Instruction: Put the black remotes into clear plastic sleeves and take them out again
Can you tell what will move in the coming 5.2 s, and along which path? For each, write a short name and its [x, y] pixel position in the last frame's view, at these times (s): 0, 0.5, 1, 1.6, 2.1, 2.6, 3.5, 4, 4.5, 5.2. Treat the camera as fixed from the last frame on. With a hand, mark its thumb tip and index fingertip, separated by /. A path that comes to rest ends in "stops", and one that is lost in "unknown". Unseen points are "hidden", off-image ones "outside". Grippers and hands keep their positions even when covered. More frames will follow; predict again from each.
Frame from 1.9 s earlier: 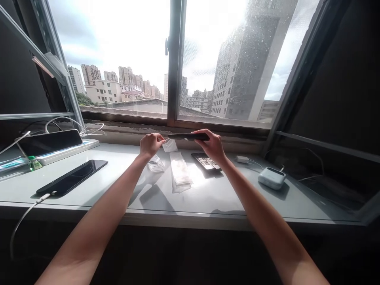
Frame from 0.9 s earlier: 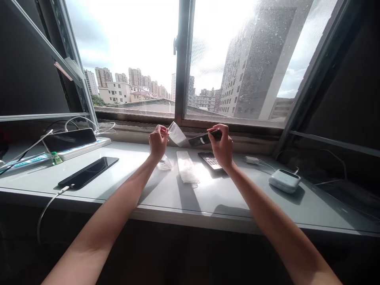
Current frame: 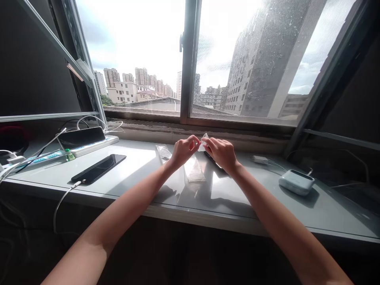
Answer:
black remote control: hidden hidden hidden hidden hidden [196, 150] [189, 149] [189, 151] [187, 149] [180, 150]
clear plastic sleeve: [202, 143] [201, 143] [196, 135] [181, 136] [176, 145] [166, 144] [165, 144] [167, 143] [173, 141] [172, 140]
left hand: [200, 143]/[198, 145] [198, 136]/[195, 143] [183, 128]/[199, 132] [170, 127]/[189, 125] [163, 133]/[178, 132] [150, 138]/[165, 132] [156, 138]/[169, 135] [156, 136]/[172, 133] [161, 136]/[179, 131] [161, 135]/[175, 130]
right hand: [204, 144]/[203, 143] [207, 142]/[208, 146] [204, 144]/[204, 147] [198, 151]/[197, 156] [200, 153]/[189, 155] [193, 162]/[194, 160] [191, 163]/[189, 163] [190, 164]/[187, 165] [187, 164]/[183, 166] [183, 162]/[178, 144]

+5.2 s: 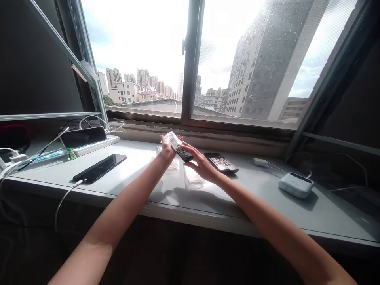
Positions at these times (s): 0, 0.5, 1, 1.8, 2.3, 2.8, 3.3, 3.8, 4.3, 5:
black remote control: [181, 151] [189, 145] [180, 152] [183, 150] [187, 149] [178, 151] [173, 153] [174, 159] [169, 156] [167, 154]
clear plastic sleeve: [173, 141] [185, 138] [176, 144] [180, 147] [187, 149] [179, 154] [174, 157] [174, 164] [168, 159] [164, 156]
left hand: [162, 135]/[176, 131] [181, 132]/[193, 134] [169, 133]/[180, 132] [175, 137]/[184, 136] [185, 143]/[190, 144] unknown
right hand: [184, 163]/[180, 145] [188, 161]/[188, 143] [186, 166]/[181, 148] [193, 161]/[186, 151] [203, 160]/[189, 153] [187, 167]/[178, 167] [186, 186]/[176, 172] [189, 185]/[180, 172] [190, 180]/[182, 170] [192, 174]/[187, 174]

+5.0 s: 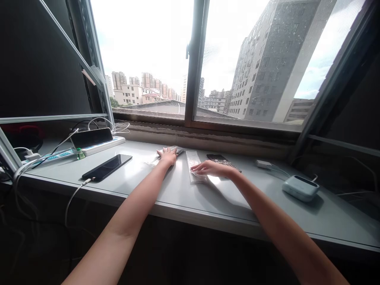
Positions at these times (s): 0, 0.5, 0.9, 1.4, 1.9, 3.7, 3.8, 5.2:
black remote control: [171, 155] [168, 155] [163, 155] stops
clear plastic sleeve: [168, 157] [160, 157] stops
black remote control: [220, 161] hidden hidden hidden hidden hidden [219, 164] [193, 159]
clear plastic sleeve: [197, 168] [196, 166] [199, 163] [200, 159] [203, 153] hidden [175, 144] [164, 142]
left hand: [176, 154]/[175, 148] [183, 142]/[180, 143] [209, 151]/[205, 160] [206, 156]/[206, 156] [203, 157]/[205, 157] unknown
right hand: [195, 175]/[190, 175] [201, 155]/[198, 157] [208, 152]/[204, 158] [208, 153]/[203, 154] [206, 154]/[204, 149] [205, 155]/[204, 149] [212, 160]/[212, 157] [198, 166]/[192, 157]

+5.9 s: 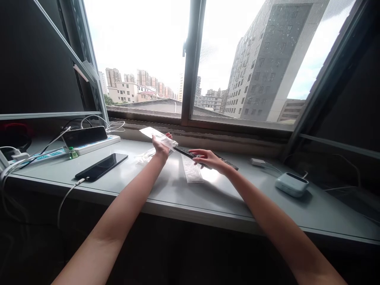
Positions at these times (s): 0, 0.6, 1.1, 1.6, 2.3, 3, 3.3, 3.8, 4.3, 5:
black remote control: [190, 155] [190, 151] [189, 149] [195, 148] [201, 160] [202, 156] [202, 159] [204, 161] [207, 166] [211, 166]
clear plastic sleeve: [159, 138] [165, 136] [168, 142] [176, 139] [187, 139] [189, 134] [193, 138] [193, 139] [196, 141] [197, 143]
left hand: [151, 135]/[163, 130] [168, 133]/[177, 132] [177, 135]/[180, 133] [190, 136]/[194, 139] [198, 141]/[203, 145] [196, 138]/[201, 143] [197, 141]/[198, 143] [199, 142]/[199, 148] [202, 145]/[201, 151] [205, 150]/[204, 150]
right hand: [192, 160]/[188, 152] [191, 158]/[190, 147] [192, 157]/[190, 146] [193, 155]/[193, 143] [190, 156]/[195, 139] [191, 154]/[196, 142] [191, 155]/[198, 137] [203, 144]/[201, 144] [203, 143]/[202, 140] [204, 143]/[205, 147]

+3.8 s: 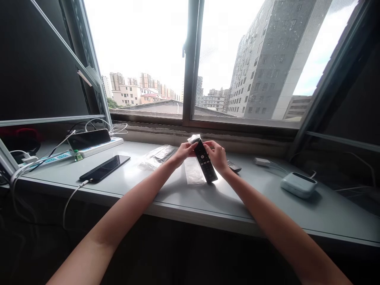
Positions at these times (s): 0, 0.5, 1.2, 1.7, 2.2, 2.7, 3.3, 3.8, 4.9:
black remote control: [205, 162] [209, 166] [212, 167] [202, 159] [205, 157] [199, 162] [199, 160] [191, 154] [191, 148]
clear plastic sleeve: [194, 139] [197, 142] [198, 143] [191, 138] [194, 137] [181, 137] [182, 140] [172, 140] [172, 136]
left hand: [200, 143]/[200, 148] [202, 145]/[202, 152] [206, 150]/[205, 150] [198, 141]/[195, 142] [200, 142]/[199, 142] [187, 134]/[193, 134] [191, 141]/[186, 133] [181, 136]/[182, 132] [184, 132]/[190, 134]
right hand: [204, 144]/[202, 144] [204, 144]/[203, 140] [205, 143]/[206, 147] [198, 149]/[200, 146] [200, 147]/[200, 140] [192, 156]/[193, 152] [193, 153]/[196, 147] [199, 172]/[187, 154] [194, 160]/[190, 146]

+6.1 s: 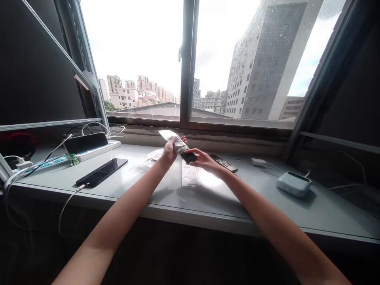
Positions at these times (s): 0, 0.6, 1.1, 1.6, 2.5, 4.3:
clear plastic sleeve: [173, 140] [177, 133] [175, 141] [184, 144] [184, 149] hidden
left hand: [174, 137]/[180, 134] [183, 137]/[189, 132] [168, 134]/[178, 133] [181, 137]/[188, 134] [177, 138]/[183, 136] unknown
right hand: [189, 165]/[185, 153] [191, 160]/[191, 140] [190, 161]/[188, 150] [192, 156]/[194, 140] [190, 161]/[188, 147] [184, 186]/[179, 171]

